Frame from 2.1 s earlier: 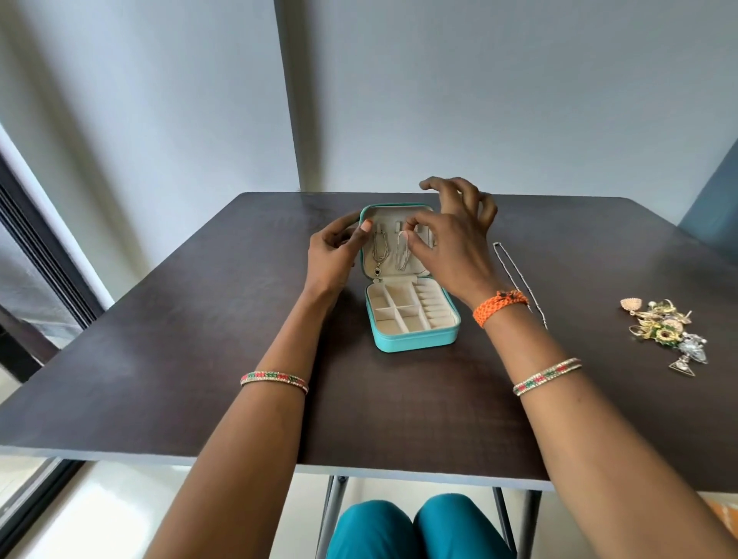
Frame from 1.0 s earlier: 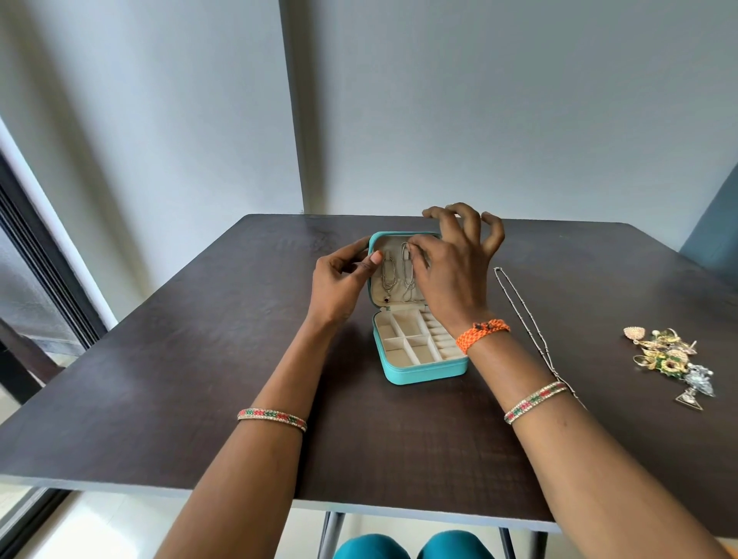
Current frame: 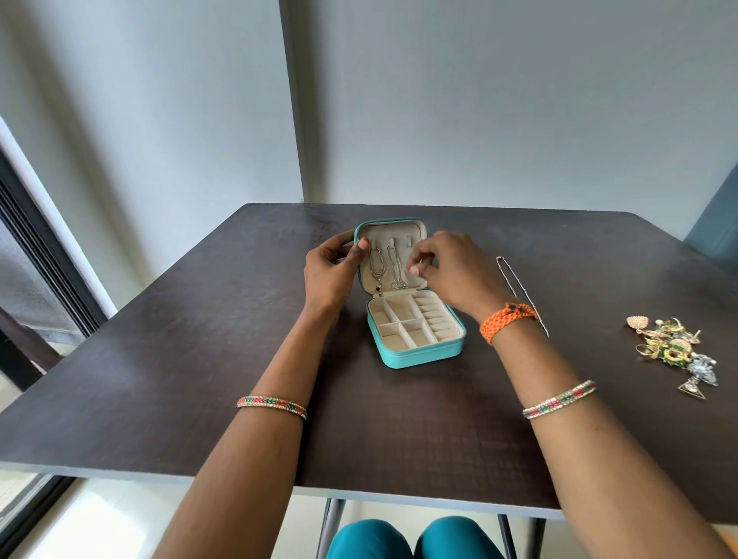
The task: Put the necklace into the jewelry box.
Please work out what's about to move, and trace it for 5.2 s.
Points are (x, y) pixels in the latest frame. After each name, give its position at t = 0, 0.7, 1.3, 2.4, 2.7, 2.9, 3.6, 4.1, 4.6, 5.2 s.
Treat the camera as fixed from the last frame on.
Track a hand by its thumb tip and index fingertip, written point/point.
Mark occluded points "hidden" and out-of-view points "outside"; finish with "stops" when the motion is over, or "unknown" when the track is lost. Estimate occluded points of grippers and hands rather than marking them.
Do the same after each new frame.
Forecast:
right hand: (413, 265)/(404, 270) (399, 294)/(399, 288) (398, 294)/(398, 286) (400, 279)/(400, 281) (396, 270)/(400, 270) (399, 262)/(401, 264) (400, 235)/(403, 234) (396, 235)/(398, 234) (410, 250)/(395, 245) (416, 255)/(400, 259)

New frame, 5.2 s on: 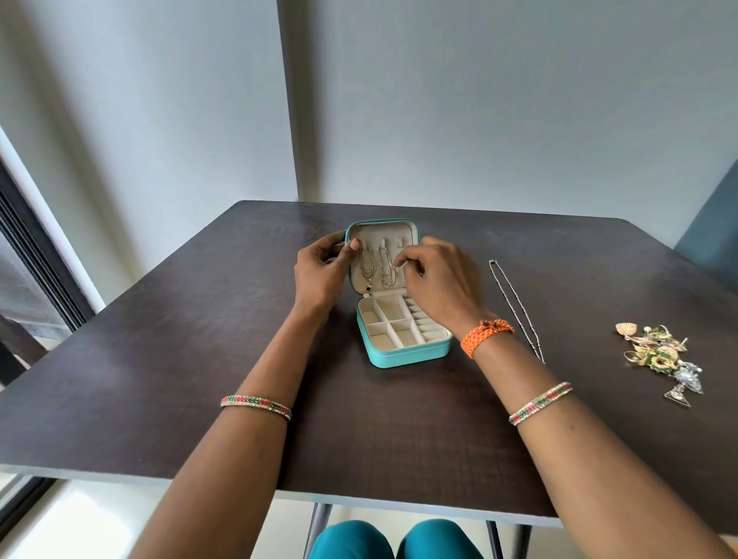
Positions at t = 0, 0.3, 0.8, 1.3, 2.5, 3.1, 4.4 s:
silver necklace with pendant: (519, 313) (519, 313) (519, 313) (519, 313) (519, 313) (519, 313) (531, 334)
right hand: (409, 257)/(393, 261) (401, 267)/(390, 276) (397, 268)/(384, 269) (402, 274)/(391, 285) (401, 270)/(388, 280) (420, 245)/(404, 247) (492, 265)/(495, 267)

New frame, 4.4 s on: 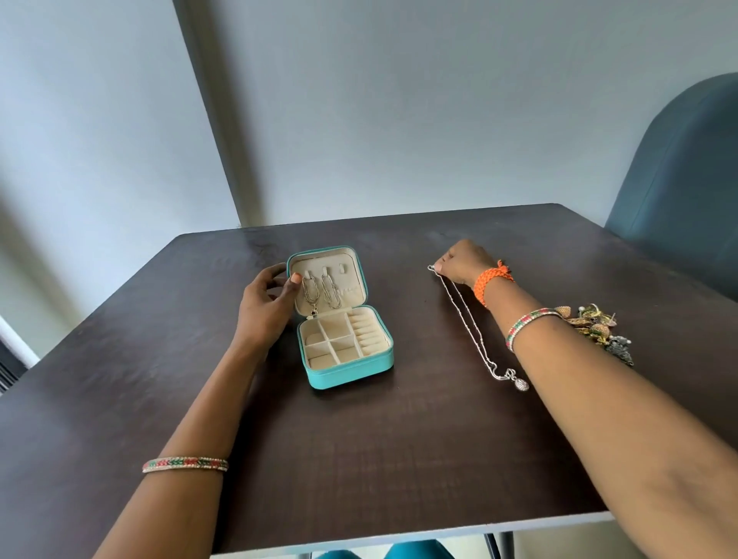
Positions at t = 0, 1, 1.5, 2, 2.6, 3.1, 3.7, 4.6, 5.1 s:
turquoise jewelry box: (339, 319) outside stops
silver necklace with pendant: (475, 332) hidden hidden hidden hidden (415, 471) hidden hidden outside
left hand: (295, 272)/(288, 262) (382, 285)/(394, 346) (415, 225)/(480, 250) (434, 288)/(454, 372) (367, 335)/(352, 407) (288, 317)/(293, 329) (439, 349)/(497, 393) (317, 278)/(511, 434) (397, 387)/(471, 449)
right hand: (436, 266)/(440, 268) (612, 37)/(617, 41) (475, 380)/(463, 379) (448, 251)/(425, 344) (544, 261)/(622, 302) (447, 335)/(431, 367) (441, 353)/(441, 349) (454, 441)/(418, 447) (412, 368)/(408, 392)

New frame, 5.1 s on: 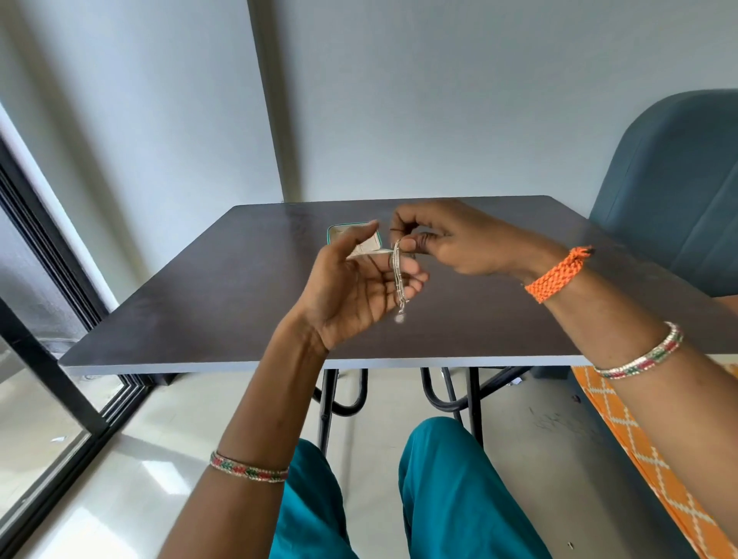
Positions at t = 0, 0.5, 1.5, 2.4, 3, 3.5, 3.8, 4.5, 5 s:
turquoise jewelry box: (354, 240) (354, 240) (354, 240) (358, 236) (358, 225) (367, 222) (369, 228) (374, 238) (372, 246)
silver necklace with pendant: (399, 280) (383, 238) (387, 206) (373, 227) (377, 232) (382, 232) (382, 230) (385, 234) (380, 237)
left hand: (392, 232)/(423, 262) (370, 242)/(384, 251) (323, 222)/(334, 212) (337, 242)/(328, 225) (337, 214)/(339, 206) (344, 217)/(345, 208) (343, 221)/(345, 207) (344, 220)/(346, 205) (341, 220)/(335, 208)
right hand: (402, 242)/(398, 251) (387, 218)/(384, 217) (386, 179)/(380, 175) (373, 207)/(365, 202) (377, 213)/(369, 208) (385, 211)/(379, 208) (383, 207)/(383, 201) (378, 213)/(398, 199) (382, 219)/(387, 215)

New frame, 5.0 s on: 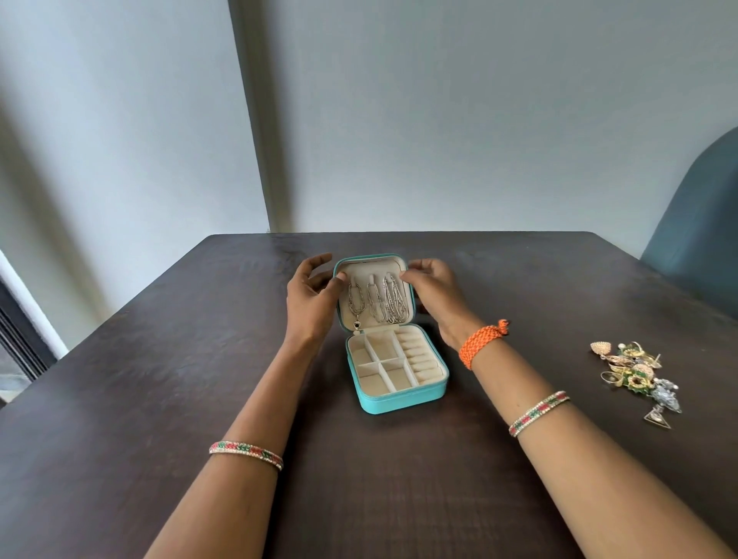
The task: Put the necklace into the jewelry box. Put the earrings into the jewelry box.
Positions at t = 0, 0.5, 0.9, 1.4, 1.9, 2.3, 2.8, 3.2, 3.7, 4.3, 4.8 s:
turquoise jewelry box: (389, 334) (386, 337) (385, 341) (388, 347) (389, 348) (398, 352) (453, 379) stops
silver necklace with pendant: (394, 299) (403, 305) (403, 311) (401, 312) (409, 328) stops
small gold earring: hidden hidden hidden hidden hidden hidden hidden hidden hidden (630, 368) (511, 311)
left hand: (341, 276)/(333, 257) (338, 281)/(352, 281) (340, 292)/(357, 305) (337, 289)/(345, 309) (350, 306)/(326, 278) (362, 316)/(355, 291) (577, 366)/(583, 335) (607, 386)/(598, 358) (606, 380)/(597, 369) (586, 361)/(601, 363) (426, 317)/(441, 291)
right hand: (398, 274)/(404, 268) (408, 277)/(411, 284) (399, 293)/(404, 278) (402, 310)/(391, 298) (421, 286)/(407, 290) (490, 312)/(470, 303) (665, 360)/(652, 347) (639, 388)/(626, 357) (638, 386)/(619, 367) (633, 372)/(630, 372) (519, 316)/(517, 318)

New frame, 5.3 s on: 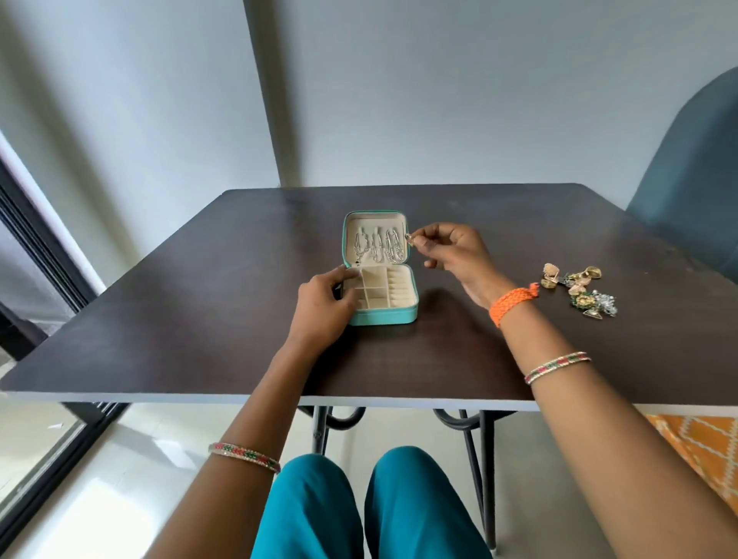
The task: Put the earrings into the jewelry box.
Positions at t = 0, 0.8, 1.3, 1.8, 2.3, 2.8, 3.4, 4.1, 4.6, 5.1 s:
small gold earring: (409, 239) (399, 274) (394, 274) (395, 274) (394, 275) (393, 271) (396, 275) (399, 274) hidden hidden
left hand: (350, 288)/(359, 271) (350, 290)/(362, 278) (351, 290)/(363, 280) (352, 289)/(362, 279) (350, 292)/(358, 283) (347, 291)/(358, 283) (348, 291)/(359, 284) (348, 290)/(359, 284) (348, 277)/(363, 270) (489, 265)/(502, 255)
right hand: (418, 243)/(415, 240) (396, 272)/(410, 279) (395, 266)/(402, 262) (399, 274)/(407, 262) (400, 277)/(396, 277) (397, 269)/(400, 270) (405, 266)/(412, 263) (405, 268)/(402, 269) (499, 248)/(492, 244) (573, 274)/(564, 273)

